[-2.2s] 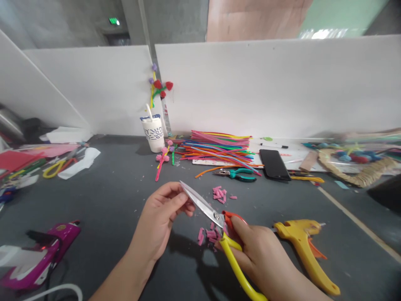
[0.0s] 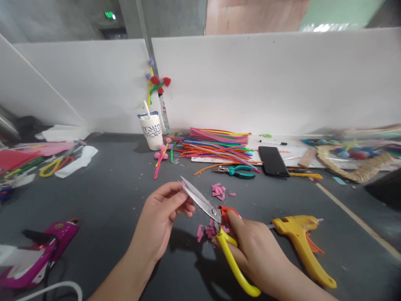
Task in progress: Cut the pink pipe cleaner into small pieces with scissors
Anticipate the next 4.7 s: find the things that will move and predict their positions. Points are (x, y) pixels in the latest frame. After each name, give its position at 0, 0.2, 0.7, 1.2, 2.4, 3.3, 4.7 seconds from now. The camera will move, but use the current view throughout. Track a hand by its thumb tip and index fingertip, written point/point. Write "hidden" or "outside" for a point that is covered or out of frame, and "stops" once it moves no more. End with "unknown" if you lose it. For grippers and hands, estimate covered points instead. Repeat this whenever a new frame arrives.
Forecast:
scissors with yellow and red handles: (219, 222) (218, 222) (217, 222) (218, 223) (238, 208) stops
short pink pipe cleaner piece: (184, 186) (183, 187) (183, 187) (182, 187) (224, 226) (201, 196) (227, 227)
left hand: (188, 192)/(190, 192) (187, 192)/(190, 191) (187, 191)/(190, 189) (187, 191)/(190, 189) (225, 222)/(233, 238) (200, 202)/(198, 207) (236, 239)/(230, 239)
right hand: (216, 236)/(225, 229) (217, 237)/(225, 229) (216, 236)/(226, 231) (216, 236)/(227, 237) (227, 226)/(231, 230) (224, 217)/(233, 226) (227, 224)/(233, 230)

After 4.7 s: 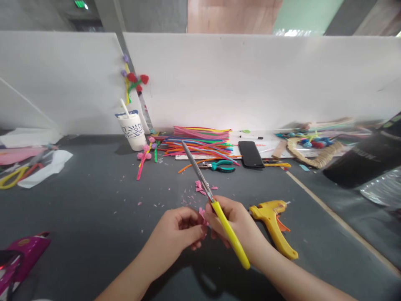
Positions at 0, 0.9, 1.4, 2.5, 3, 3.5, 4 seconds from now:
scissors with yellow and red handles: (212, 200) (200, 212) (221, 198) (200, 216) (202, 220) stops
short pink pipe cleaner piece: (204, 219) (163, 188) (200, 218) (165, 188) (160, 189) stops
left hand: (211, 229)/(207, 230) (167, 193)/(161, 198) (201, 221)/(196, 227) (169, 191)/(171, 193) (166, 194)/(167, 196) (165, 193)/(164, 191) (163, 192)/(164, 191)
right hand: (204, 216)/(209, 221) (198, 226)/(208, 223) (201, 211)/(205, 217) (201, 228)/(205, 227) (202, 232)/(208, 230) (203, 232)/(208, 228) (205, 230)/(207, 226)

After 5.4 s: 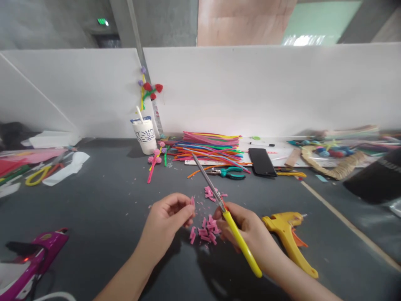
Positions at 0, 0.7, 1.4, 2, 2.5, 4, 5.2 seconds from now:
scissors with yellow and red handles: (224, 209) (231, 174) (233, 180) (223, 195) (211, 210) (227, 202) (219, 211)
short pink pipe cleaner piece: (192, 202) (225, 194) (225, 196) hidden hidden hidden hidden
short pink pipe cleaner piece: hidden hidden hidden (196, 222) (206, 224) (209, 216) (179, 192)
left hand: (194, 206)/(193, 210) (202, 211)/(198, 225) (189, 220)/(195, 219) (195, 223)/(193, 227) (205, 225)/(201, 222) (212, 218)/(210, 220) (184, 196)/(181, 196)
right hand: (218, 222)/(218, 224) (225, 190)/(222, 193) (224, 193)/(223, 193) (218, 210)/(221, 213) (209, 230)/(211, 230) (210, 213)/(218, 226) (208, 228)/(224, 227)

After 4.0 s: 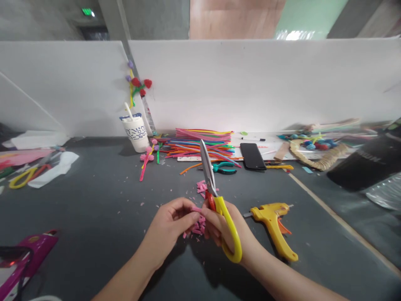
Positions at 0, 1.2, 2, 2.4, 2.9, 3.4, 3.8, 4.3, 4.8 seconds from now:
scissors with yellow and red handles: (215, 196) (208, 205) (201, 216) (200, 218) (199, 219) (199, 220) (199, 219) (199, 219) (211, 200)
short pink pipe cleaner piece: (197, 210) (168, 188) (160, 185) (159, 186) (160, 186) (160, 185) (159, 185) (157, 185) (185, 204)
left hand: (200, 212)/(198, 214) (172, 191)/(170, 192) (165, 187)/(166, 189) (164, 187)/(165, 190) (165, 189)/(168, 197) (164, 188)/(166, 195) (163, 188)/(167, 192) (163, 187)/(166, 194) (187, 205)/(186, 213)
right hand: (198, 207)/(207, 219) (198, 221)/(213, 219) (199, 228)/(207, 223) (197, 228)/(208, 227) (192, 231)/(207, 229) (194, 233)/(207, 229) (191, 234)/(208, 231) (191, 233)/(209, 233) (199, 209)/(203, 217)

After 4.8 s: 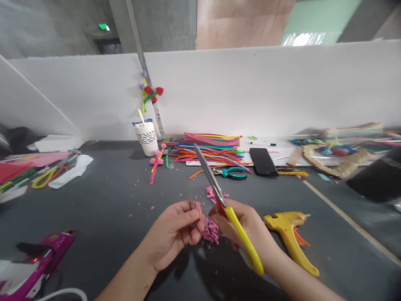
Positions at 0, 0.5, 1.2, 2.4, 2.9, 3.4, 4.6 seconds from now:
scissors with yellow and red handles: (224, 206) (220, 199) (213, 214) (209, 220) (209, 222) (209, 221) (219, 205)
short pink pipe cleaner piece: (199, 209) (211, 221) (178, 191) (171, 188) (171, 188) (171, 189) (207, 214)
left hand: (201, 211)/(200, 218) (215, 226)/(211, 226) (183, 194)/(183, 197) (175, 193)/(177, 192) (175, 192)/(177, 193) (175, 191)/(177, 192) (211, 216)/(209, 219)
right hand: (213, 215)/(216, 223) (208, 215)/(216, 220) (207, 232)/(219, 227) (204, 233)/(217, 229) (203, 235)/(216, 230) (204, 234)/(217, 233) (210, 222)/(213, 225)

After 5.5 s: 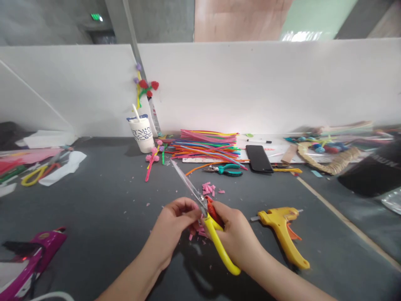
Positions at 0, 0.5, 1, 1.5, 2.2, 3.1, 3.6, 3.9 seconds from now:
scissors with yellow and red handles: (206, 212) (210, 209) (208, 213) (206, 215) (205, 216) (214, 209) (229, 196) (225, 199)
short pink pipe cleaner piece: (200, 213) (174, 188) (169, 188) (166, 185) (166, 185) (181, 193) (200, 211) (208, 223)
left hand: (201, 208)/(200, 213) (178, 191)/(176, 192) (172, 190)/(171, 187) (170, 190)/(169, 188) (170, 189)/(169, 187) (182, 198)/(182, 196) (201, 217)/(202, 215) (210, 227)/(210, 228)
right hand: (203, 223)/(210, 225) (204, 223)/(216, 221) (205, 224)/(214, 221) (202, 229)/(213, 221) (199, 232)/(213, 225) (205, 220)/(215, 225) (211, 210)/(220, 221) (209, 214)/(212, 221)

